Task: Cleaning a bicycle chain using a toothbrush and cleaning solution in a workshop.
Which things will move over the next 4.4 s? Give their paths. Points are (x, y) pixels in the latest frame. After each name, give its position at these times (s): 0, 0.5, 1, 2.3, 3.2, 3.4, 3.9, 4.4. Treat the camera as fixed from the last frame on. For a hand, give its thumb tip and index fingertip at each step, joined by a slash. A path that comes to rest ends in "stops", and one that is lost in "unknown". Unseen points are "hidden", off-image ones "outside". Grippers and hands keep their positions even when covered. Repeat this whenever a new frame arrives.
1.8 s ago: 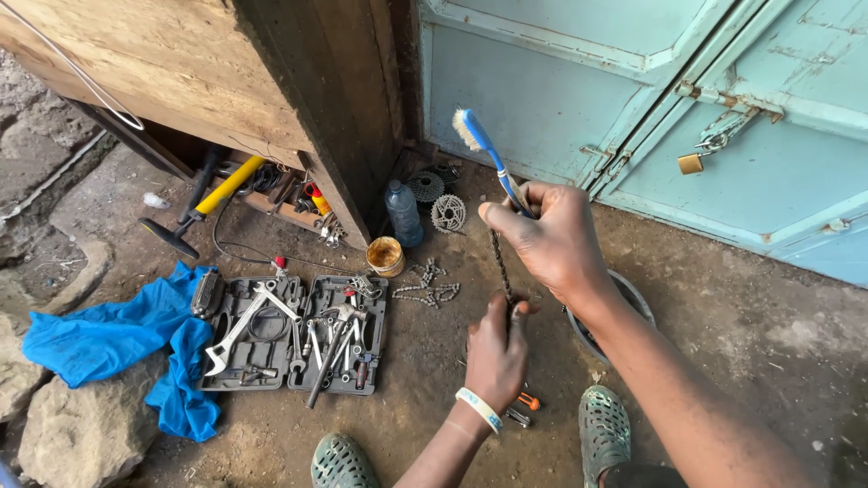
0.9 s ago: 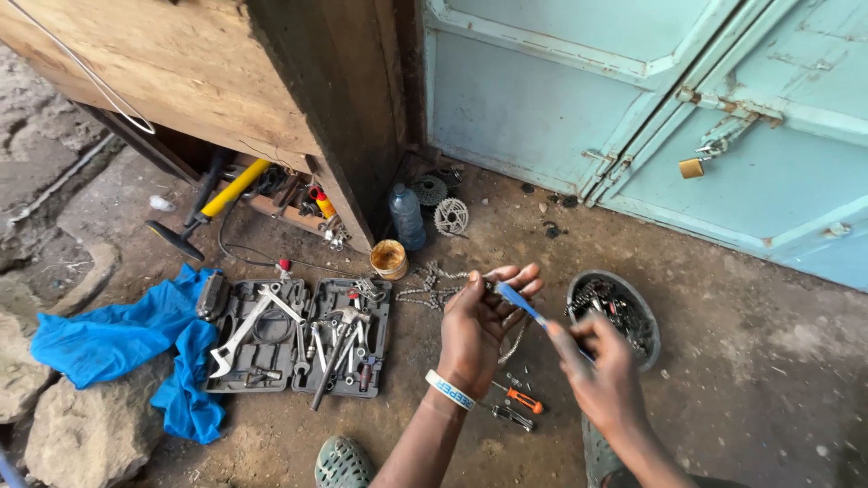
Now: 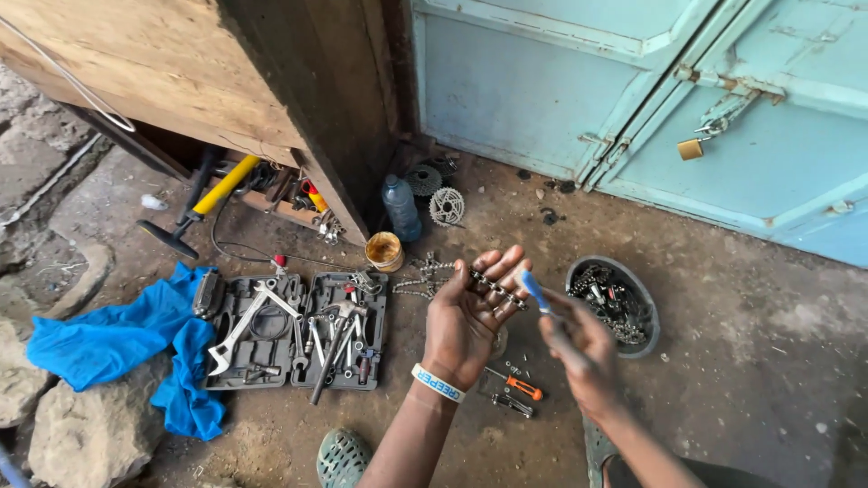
blue and white toothbrush: (544, 306) (516, 305) (541, 289) (561, 293) (520, 305) (538, 318) (517, 308) (553, 321)
metal bicycle chain: (494, 286) (473, 294) (473, 294) (465, 285) (498, 294) (483, 283) (487, 290) (470, 278)
left hand: (460, 259)/(498, 259) (439, 259)/(477, 243) (442, 267)/(485, 254) (433, 264)/(469, 249) (474, 269)/(515, 267) (458, 260)/(496, 258) (458, 263)/(501, 263) (429, 254)/(466, 246)
right hand: (543, 325)/(540, 294) (502, 326)/(521, 341) (552, 296)/(537, 309) (576, 314)/(569, 308) (535, 318)/(545, 336) (554, 331)/(563, 343) (531, 320)/(541, 335) (567, 333)/(572, 346)

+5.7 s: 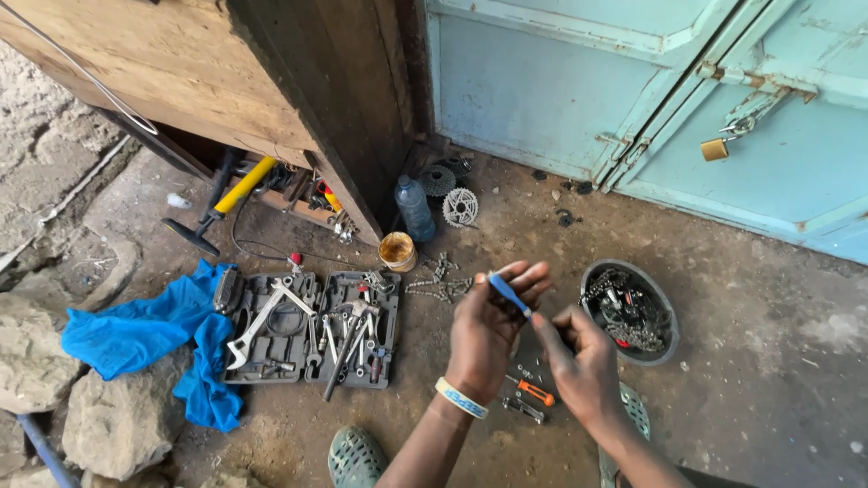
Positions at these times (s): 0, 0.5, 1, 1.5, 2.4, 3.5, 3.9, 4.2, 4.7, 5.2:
blue and white toothbrush: (525, 310) (534, 319) (551, 319) (507, 350) (533, 304) (548, 315) (523, 317) (523, 308) (533, 306) (543, 318)
metal bicycle chain: (505, 298) (486, 287) (465, 280) (473, 287) (474, 283) (456, 278) (473, 283) (493, 289) (511, 295) (484, 286)
left hand: (480, 274)/(524, 267) (458, 267)/(505, 256) (423, 257)/(466, 240) (448, 266)/(493, 257) (440, 261)/(477, 244) (416, 256)/(449, 242) (447, 262)/(481, 251) (465, 266)/(503, 260) (485, 270)/(522, 257) (446, 257)/(486, 237)
right hand: (536, 323)/(550, 346) (547, 327)/(566, 351) (562, 325)/(575, 346) (517, 349)/(522, 341) (552, 318)/(547, 322) (566, 326)/(576, 345) (539, 327)/(556, 348) (537, 317)/(555, 340) (545, 315)/(557, 331) (562, 325)/(571, 338)

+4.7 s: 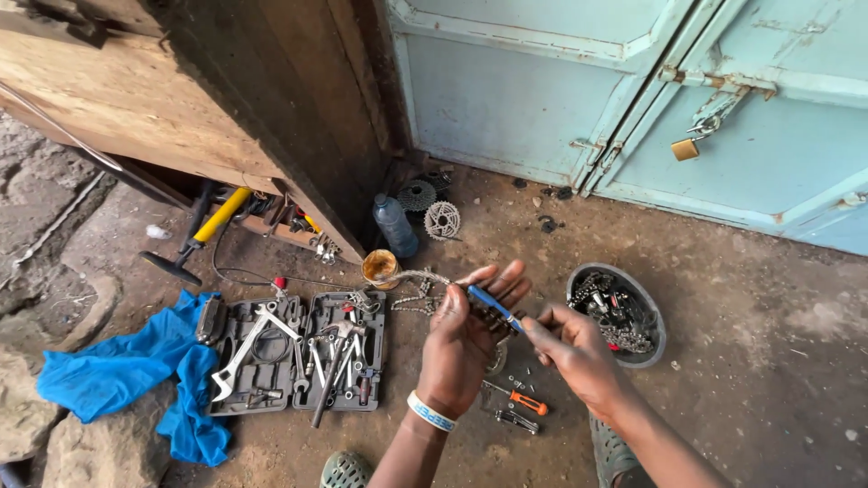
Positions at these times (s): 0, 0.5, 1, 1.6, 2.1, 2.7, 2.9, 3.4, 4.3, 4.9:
blue and white toothbrush: (511, 319) (523, 329) (543, 298) (506, 330) (508, 314) (526, 359) (500, 364) (500, 359) (491, 314) (503, 329)
metal bicycle chain: (484, 310) (457, 303) (472, 297) (453, 296) (496, 314) (462, 302) (448, 305) (450, 311) (475, 319) (466, 313)
left hand: (456, 287)/(493, 271) (417, 276)/(456, 254) (427, 275)/(459, 249) (426, 281)/(467, 257) (476, 298)/(515, 283) (425, 283)/(469, 260) (412, 287)/(460, 263) (427, 295)/(477, 274) (452, 296)/(495, 290) (442, 288)/(479, 280)
right hand: (524, 327)/(537, 342) (542, 336)/(551, 348) (513, 330)/(513, 325) (521, 339)/(524, 352) (522, 323)/(539, 339) (539, 368)/(543, 362) (504, 372)/(511, 356) (504, 355)/(510, 353) (510, 329)/(520, 344) (524, 341)/(532, 355)

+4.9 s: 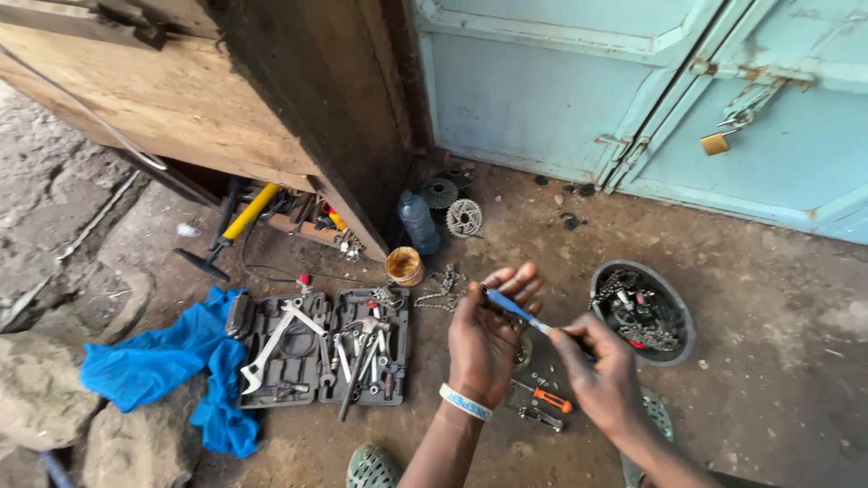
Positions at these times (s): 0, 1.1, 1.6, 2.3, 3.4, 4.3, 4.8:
blue and white toothbrush: (534, 323) (528, 322) (540, 332) (525, 326) (558, 306) (536, 345) (517, 354)
metal bicycle chain: (498, 306) (500, 312) (488, 296) (499, 302) (498, 309) (483, 307) (480, 310)
left hand: (474, 282)/(510, 274) (481, 291)/(525, 279) (466, 279)/(508, 261) (474, 279)/(499, 276) (465, 282)/(494, 270) (460, 284)/(492, 270) (461, 291)/(493, 280)
right hand: (555, 334)/(563, 348) (538, 336)/(547, 342) (551, 345)/(572, 355) (539, 339)/(553, 345) (543, 344)/(543, 329) (552, 354)/(553, 354) (520, 358)/(526, 350)

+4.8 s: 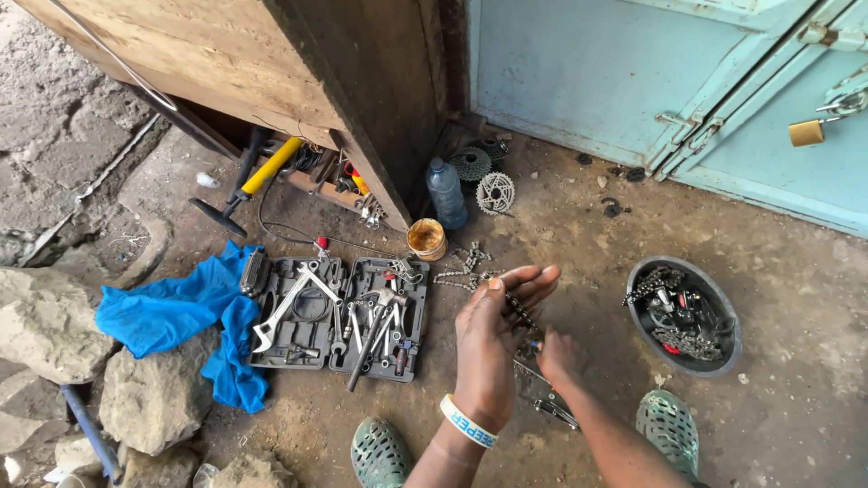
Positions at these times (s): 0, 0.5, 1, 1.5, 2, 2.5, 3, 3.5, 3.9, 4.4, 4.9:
blue and white toothbrush: (537, 344) (586, 313) (565, 329) (561, 323) (569, 333) (576, 337) (568, 325) (600, 319) (589, 314) (573, 307) (578, 326)
metal bicycle chain: (517, 306) (512, 305) (527, 305) (537, 303) (522, 293) (508, 288) (546, 308) (555, 308) (550, 300) (561, 313) (524, 283)
left hand: (496, 282)/(535, 273) (489, 281)/(527, 267) (510, 280)/(551, 263) (521, 270)/(554, 258) (502, 268)/(529, 251) (475, 265)/(523, 248) (517, 278)/(557, 274) (527, 279)/(557, 269) (523, 279)/(563, 272) (538, 284)/(576, 285) (485, 259)/(521, 253)
right hand: (541, 349)/(547, 340) (611, 324)/(604, 335) (584, 349)/(598, 363) (576, 338)/(596, 356) (590, 353)/(604, 372) (605, 357)/(611, 369) (589, 349)/(597, 353) (573, 341)/(576, 357) (595, 333)/(592, 323) (589, 322)/(597, 341) (594, 338)/(611, 358)

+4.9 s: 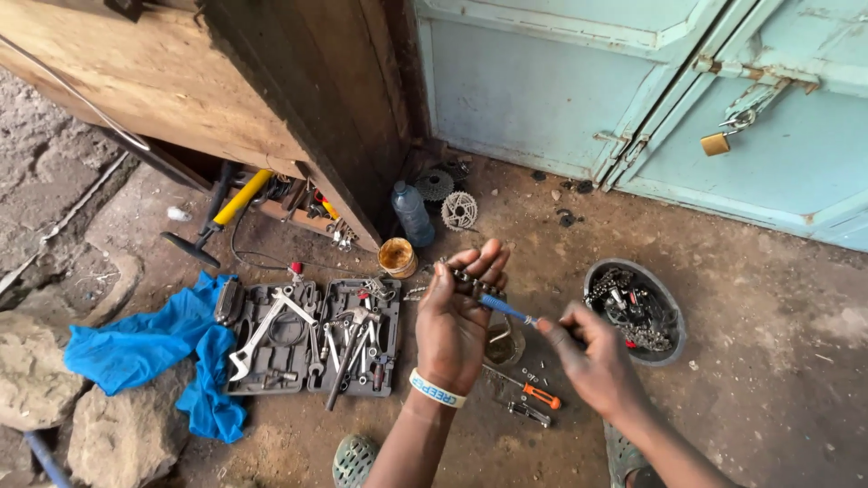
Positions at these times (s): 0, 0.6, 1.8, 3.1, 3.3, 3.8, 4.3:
blue and white toothbrush: (529, 320) (526, 319) (523, 309) (567, 274) (556, 267) (540, 316) (508, 360)
metal bicycle chain: (475, 283) (479, 285) (501, 303) (510, 285) (509, 285) (490, 289) (469, 297)
left hand: (440, 264)/(471, 258) (449, 266)/(485, 257) (481, 280)/(512, 271) (480, 278)/(511, 277) (487, 279)/(511, 280) (474, 276)/(501, 275) (451, 281)/(473, 283)
right hand: (542, 329)/(558, 346) (542, 327)/(556, 343) (535, 316)/(547, 334) (538, 297)/(541, 307) (533, 297)/(529, 300) (550, 324)/(555, 326) (514, 364)/(520, 362)

